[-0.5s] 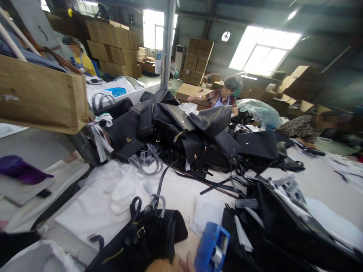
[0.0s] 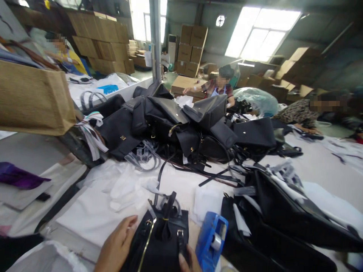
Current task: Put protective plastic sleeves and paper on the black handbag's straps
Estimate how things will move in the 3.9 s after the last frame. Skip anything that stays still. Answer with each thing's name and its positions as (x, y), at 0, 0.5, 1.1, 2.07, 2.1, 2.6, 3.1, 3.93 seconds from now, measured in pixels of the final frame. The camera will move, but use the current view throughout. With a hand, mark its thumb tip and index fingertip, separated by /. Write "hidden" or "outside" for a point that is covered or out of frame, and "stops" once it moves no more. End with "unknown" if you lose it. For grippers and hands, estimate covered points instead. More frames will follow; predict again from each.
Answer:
black handbag with gold zipper: (159, 243) (159, 239) (163, 230) (170, 212) (170, 212) (171, 212) (170, 210) (168, 206)
left hand: (140, 227)/(142, 221) (143, 225)/(147, 214) (177, 205)/(182, 205) (182, 188)/(181, 192) (183, 188)/(181, 192) (178, 190)/(178, 194) unknown

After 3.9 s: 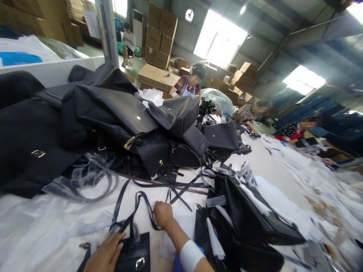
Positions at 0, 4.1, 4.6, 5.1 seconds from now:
black handbag with gold zipper: (125, 255) outside stops
left hand: (121, 244)/(126, 235) outside outside unknown
right hand: (156, 210)/(157, 207) outside outside outside

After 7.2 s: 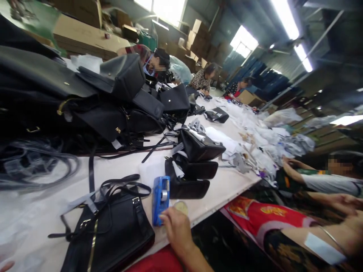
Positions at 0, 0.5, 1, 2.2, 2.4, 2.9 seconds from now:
black handbag with gold zipper: (108, 230) (108, 230) (80, 261) (57, 244) stops
small clear plastic sleeve: hidden (16, 264) outside outside outside outside
right hand: (165, 216)/(163, 219) (180, 221)/(178, 215) (126, 217)/(133, 223) outside/(36, 269) outside/(34, 267) (46, 247)/(50, 247)

